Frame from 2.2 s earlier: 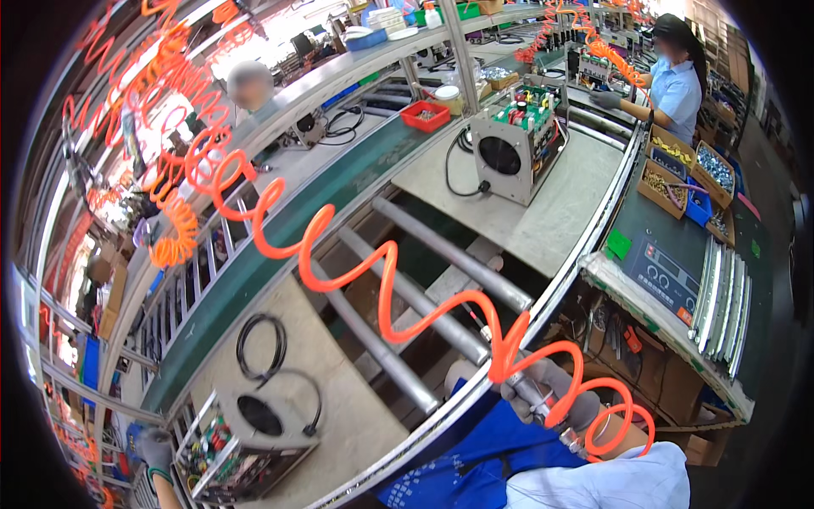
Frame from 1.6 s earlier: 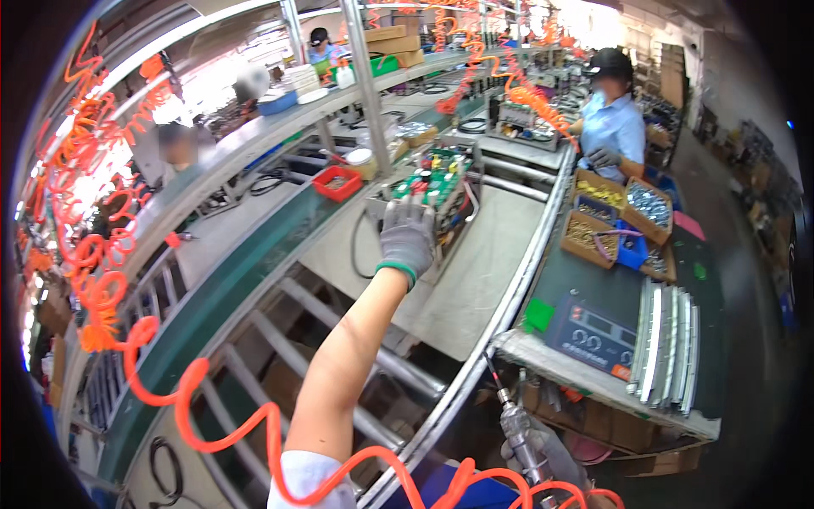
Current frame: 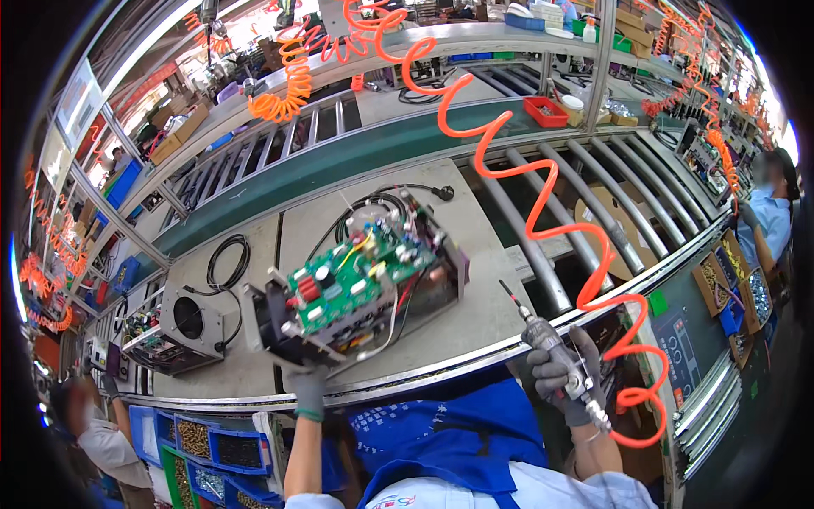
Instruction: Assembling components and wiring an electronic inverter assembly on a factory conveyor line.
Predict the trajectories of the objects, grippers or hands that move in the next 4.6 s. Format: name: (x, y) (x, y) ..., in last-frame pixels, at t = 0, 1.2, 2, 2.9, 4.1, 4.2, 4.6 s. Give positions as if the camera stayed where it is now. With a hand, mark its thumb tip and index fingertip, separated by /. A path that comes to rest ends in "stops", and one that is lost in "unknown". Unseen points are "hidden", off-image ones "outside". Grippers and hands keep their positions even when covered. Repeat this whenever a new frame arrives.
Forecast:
open inverter chassis with green circuit board: (360, 288) (346, 316) stops
pneumatic screwdriver on orange coiled hose: (553, 350) (453, 258) stops
left hand: (322, 361)/(313, 354) (215, 335)/(203, 306) (350, 249)/(354, 247) (393, 262)/(384, 258) (379, 256)/(376, 241) (367, 242)/(364, 234) (362, 238)/(368, 235)
right hand: (576, 327)/(532, 336) (524, 292)/(501, 290) (374, 226)/(376, 230) (380, 210)/(376, 209) (381, 220)/(380, 222) (376, 233)/(382, 228) (384, 237)/(385, 232)

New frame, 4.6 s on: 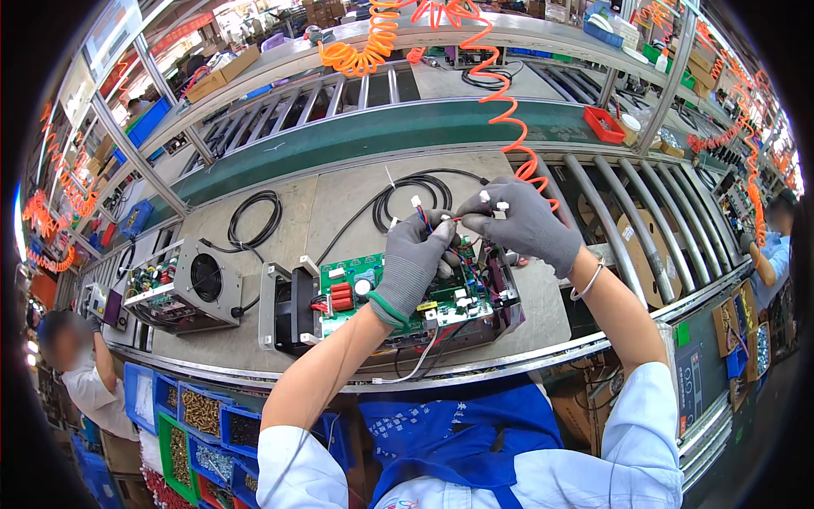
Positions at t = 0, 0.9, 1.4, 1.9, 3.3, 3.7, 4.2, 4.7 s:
left hand: (449, 221)/(451, 218) (438, 221)/(443, 213) (439, 221)/(445, 215) (439, 221)/(446, 216) (495, 361)/(498, 339) (473, 360)/(474, 342) (476, 367)/(479, 348) (472, 369)/(477, 350)
right hand: (472, 224)/(472, 218) (477, 227)/(482, 220) (470, 230)/(477, 220) (460, 235)/(470, 226) (678, 434)/(680, 438) (693, 421)/(693, 426) (684, 418)/(686, 419) (688, 413)/(687, 419)

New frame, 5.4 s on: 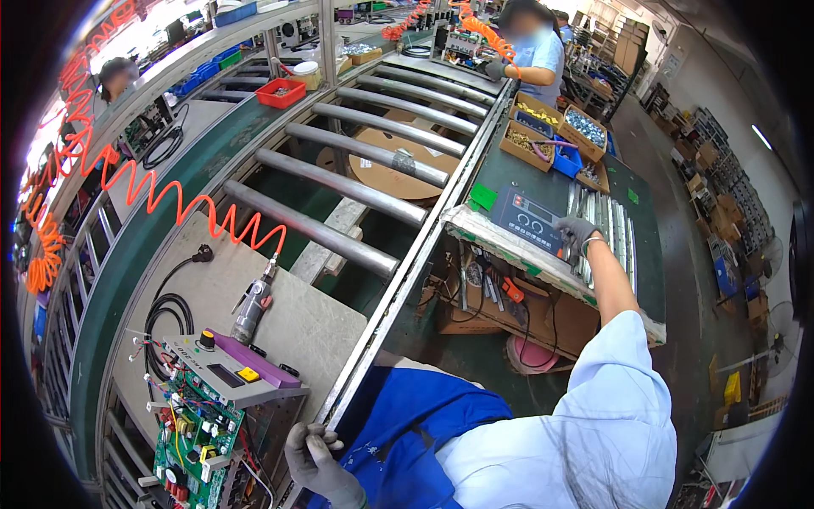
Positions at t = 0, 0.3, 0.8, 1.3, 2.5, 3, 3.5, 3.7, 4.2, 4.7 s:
open inverter chassis with green circuit board: (223, 420) (223, 420) (223, 420) (223, 420) (215, 441) (198, 407) (186, 435) (177, 449) stops
long perforated metal rail: hidden hidden (570, 214) (575, 212) (303, 304) (265, 352) (280, 440) (280, 441) (278, 437) (277, 500)
long perforated metal rail: hidden hidden (570, 217) (577, 215) (299, 311) (256, 369) (278, 450) (283, 453) (282, 427) (282, 427)
left hand: (308, 438)/(300, 422) (310, 441)/(301, 425) (309, 451)/(299, 436) (324, 425)/(318, 411) outside/(235, 506) (236, 484)/(227, 485) (255, 507)/(233, 502) (273, 507)/(254, 508) (285, 455)/(275, 449) (291, 504)/(268, 496)
right hand: (558, 228)/(562, 229) (567, 229)/(572, 228) (569, 234)/(573, 230) (576, 229)/(575, 212) (318, 354)/(323, 380) (305, 390)/(299, 389) (308, 389)/(298, 382) (316, 396)/(306, 390) (304, 401)/(295, 399) (293, 445)/(282, 447)

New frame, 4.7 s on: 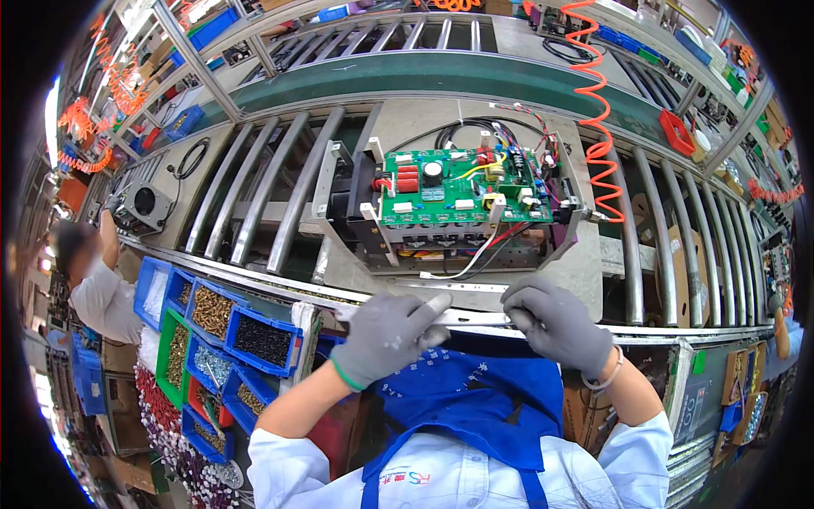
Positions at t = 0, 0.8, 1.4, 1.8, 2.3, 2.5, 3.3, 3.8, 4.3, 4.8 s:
long perforated metal rail: (458, 317) (456, 198) (466, 201) (478, 199) (480, 203) stops
small brass screws: hidden hidden hidden hidden hidden hidden hidden (195, 310) (368, 305) (429, 301)
left hand: (434, 326)/(438, 303) (429, 207)/(429, 188) (452, 208)/(454, 189) (480, 209)/(478, 183) (483, 217)/(489, 191) (483, 223)/(487, 184) (213, 323)/(211, 315) (198, 313)/(196, 307) (343, 303)/(353, 280) (419, 309)/(433, 289)
right hand: (519, 312)/(514, 303) (558, 234)/(569, 199) (568, 234)/(578, 206) (578, 231)/(584, 207) (582, 232)/(584, 216) (583, 229)/(589, 230) (576, 276)/(603, 233) (539, 281)/(561, 240) (400, 321)/(391, 300) (436, 313)/(436, 304)

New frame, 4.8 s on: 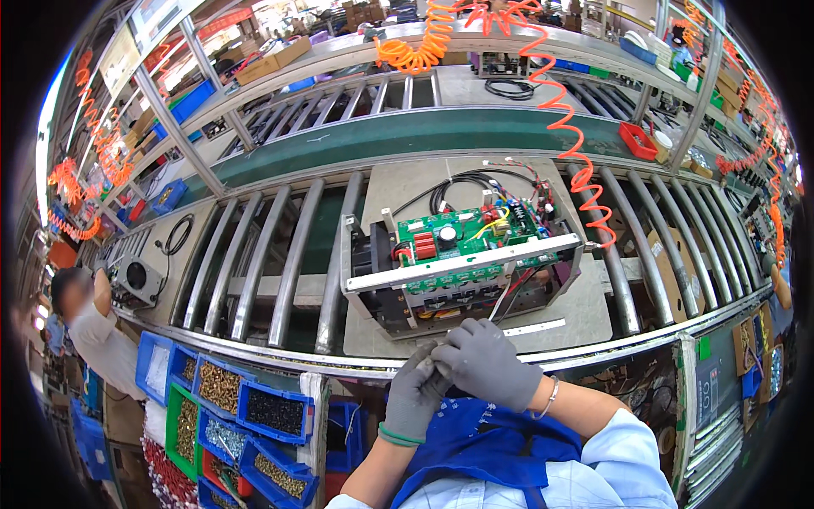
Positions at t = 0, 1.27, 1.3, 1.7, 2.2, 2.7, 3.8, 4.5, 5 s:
small brass screws: (436, 355) (399, 264) (399, 265) (407, 341) (462, 303) (513, 264) hidden hidden hidden
left hand: (428, 364)/(438, 344) (378, 350)/(385, 335) (378, 350)/(386, 336) (403, 353)/(405, 338) (509, 298)/(500, 263) (512, 267)/(501, 235) (509, 262)/(503, 242) stops
right hand: (445, 365)/(444, 357) (397, 295)/(401, 273) (397, 294)/(402, 270) (416, 337)/(411, 313) (527, 302)/(527, 287) (515, 277)/(519, 264) (510, 275)/(517, 265) (513, 272)/(520, 258) (507, 273)/(519, 251)

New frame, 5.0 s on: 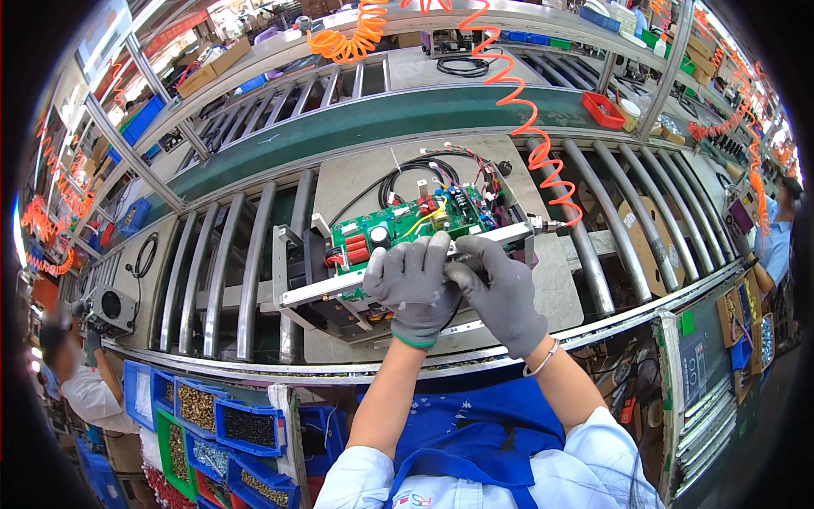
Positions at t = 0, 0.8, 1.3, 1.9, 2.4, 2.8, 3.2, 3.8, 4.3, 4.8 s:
pneumatic screwdriver on orange coiled hose: (534, 225) (534, 225) (534, 225) (534, 225) (534, 225) (534, 225) (534, 225) (534, 225) (534, 225) (506, 221)
left hand: (457, 257)/(444, 238) (430, 326)/(412, 308) (469, 315)/(459, 307) (461, 218)/(463, 207) (472, 234)/(465, 223) (471, 226)/(456, 225) (461, 222)/(447, 219) (463, 221)/(447, 222) (415, 132)/(409, 139) (384, 369)/(388, 356)
right hand: (451, 271)/(463, 246) (518, 304)/(521, 285) (471, 317)/(464, 287) (471, 274)/(462, 277) (468, 258)/(465, 270) (466, 258)/(460, 276) (463, 266)/(458, 275) (457, 261)/(460, 272) (486, 302)/(486, 280) (560, 205)/(550, 209)

